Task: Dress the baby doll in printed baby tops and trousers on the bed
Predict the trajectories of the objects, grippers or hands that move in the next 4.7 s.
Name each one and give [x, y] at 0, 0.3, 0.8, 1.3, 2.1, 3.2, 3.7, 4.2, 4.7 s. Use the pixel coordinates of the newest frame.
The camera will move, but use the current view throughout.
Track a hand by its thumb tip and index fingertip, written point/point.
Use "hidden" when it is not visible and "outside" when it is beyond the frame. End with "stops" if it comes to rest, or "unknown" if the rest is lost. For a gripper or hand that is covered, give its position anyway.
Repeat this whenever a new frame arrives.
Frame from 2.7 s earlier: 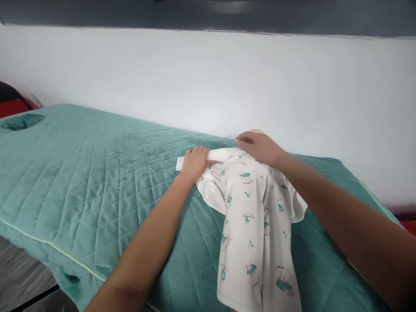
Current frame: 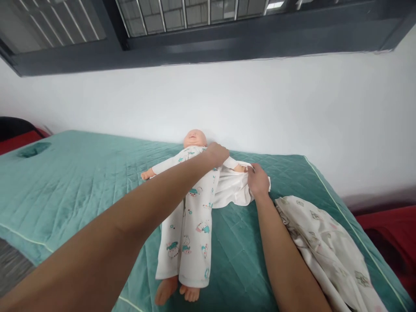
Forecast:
white trousers with teal print: [190, 221] [190, 221] [190, 221] [185, 219] [182, 219] [183, 223] [183, 225] [183, 227] [184, 229]
right hand: [250, 166]/[248, 166] [250, 165]/[248, 164] [254, 165]/[254, 162] [226, 165]/[225, 158] [190, 172]/[198, 152] [188, 175]/[195, 161] [188, 175]/[194, 170] [186, 175]/[194, 176] [190, 178]/[196, 179]

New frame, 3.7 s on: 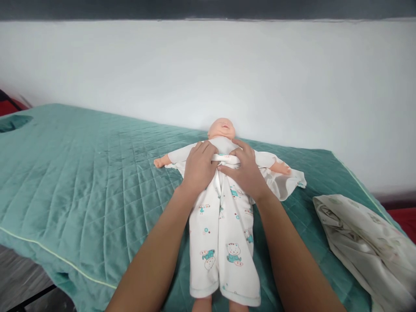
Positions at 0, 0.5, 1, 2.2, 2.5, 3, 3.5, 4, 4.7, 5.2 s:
baby doll: [222, 160] [222, 160] [222, 160] [222, 160] [222, 160] [222, 160] [222, 160] [222, 160] [232, 169] [229, 173]
white trousers with teal print: [222, 227] [222, 229] [223, 230] [222, 239] [221, 240] [222, 242] [222, 241] [221, 243] [226, 223] [224, 224]
left hand: [210, 158]/[216, 158] [209, 160]/[213, 158] [205, 176]/[205, 176] [198, 183]/[203, 179] [201, 182]/[207, 177] [203, 196]/[202, 202] [200, 195]/[199, 199] [199, 195]/[198, 199] [211, 178]/[207, 182] [208, 179]/[206, 182]
right hand: [220, 167]/[228, 161] [219, 166]/[229, 168] [223, 170]/[230, 171] [227, 200]/[236, 203] [228, 198]/[240, 205] [228, 192]/[241, 200] [229, 197]/[244, 205] [233, 207]/[254, 217] [245, 194]/[246, 194] [237, 191]/[253, 201]

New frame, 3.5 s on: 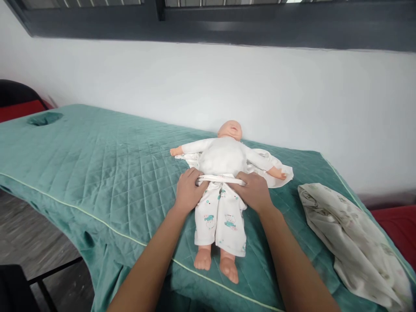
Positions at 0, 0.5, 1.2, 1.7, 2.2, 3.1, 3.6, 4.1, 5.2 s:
baby doll: [224, 162] [224, 162] [231, 155] stops
white trousers with teal print: [220, 214] [220, 214] [224, 199] [223, 200] [222, 201] [223, 210] [223, 212] [223, 217] [227, 211]
left hand: [204, 178]/[204, 181] [204, 178]/[203, 181] [214, 165]/[210, 168] [211, 166]/[209, 169] [209, 168]/[208, 171] [212, 188]/[208, 189] [210, 203]/[206, 209] [219, 253]/[209, 198] [219, 223]/[220, 194]
right hand: [228, 180]/[239, 187] [230, 184]/[246, 194] [240, 177]/[241, 179] [234, 175]/[247, 184] [230, 178]/[242, 190] [229, 204]/[239, 215] [233, 198]/[239, 205] [237, 207]/[240, 215] [231, 221]/[240, 212]

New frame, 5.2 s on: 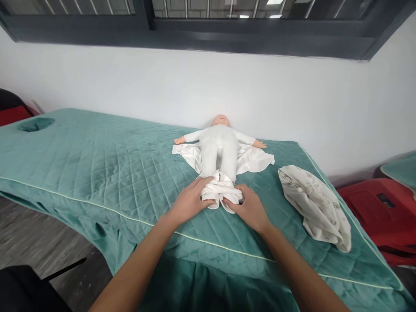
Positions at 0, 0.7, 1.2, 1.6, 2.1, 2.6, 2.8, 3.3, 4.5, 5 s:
baby doll: [219, 142] [219, 142] [219, 142] [219, 142] [219, 142] [219, 142] [219, 142] [219, 142] [164, 135] [137, 135]
white trousers with teal print: [220, 191] [223, 213] [216, 220] [230, 195] [219, 218] [205, 205] [178, 204] [170, 194] [176, 192] [176, 192]
left hand: [215, 200]/[215, 178] [209, 213]/[219, 198] unknown
right hand: [224, 197]/[231, 191] [236, 222]/[238, 213] [265, 233]/[242, 213] [239, 185]/[234, 183] [251, 197]/[264, 174] [247, 180]/[243, 178] [185, 173]/[197, 178] [182, 197]/[179, 199] [172, 112]/[179, 116] [142, 114]/[147, 112]

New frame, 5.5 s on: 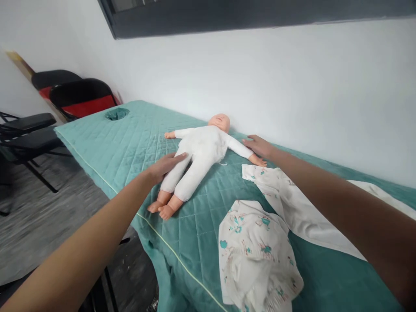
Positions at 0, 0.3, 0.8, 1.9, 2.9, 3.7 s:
white baby top: [306, 211] [306, 211] [322, 211] outside outside outside
left hand: [190, 153]/[190, 155] [195, 150]/[194, 150] [189, 146]/[185, 143] unknown
right hand: [241, 139]/[246, 136] [268, 157]/[268, 151] [331, 185]/[339, 189] unknown

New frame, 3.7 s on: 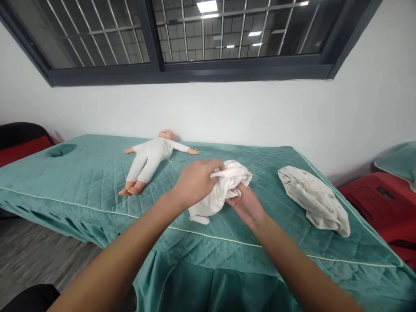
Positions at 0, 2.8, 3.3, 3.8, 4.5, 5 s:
white trousers with teal print: [218, 192] outside stops
cream garment with olive print: [315, 199] [315, 199] [315, 199] [315, 199] [261, 195] [244, 192]
left hand: [213, 173]/[220, 171] [157, 291]/[155, 287] [199, 171]/[203, 160] [232, 246]/[228, 260] [243, 184]/[240, 174] [228, 175]/[225, 169]

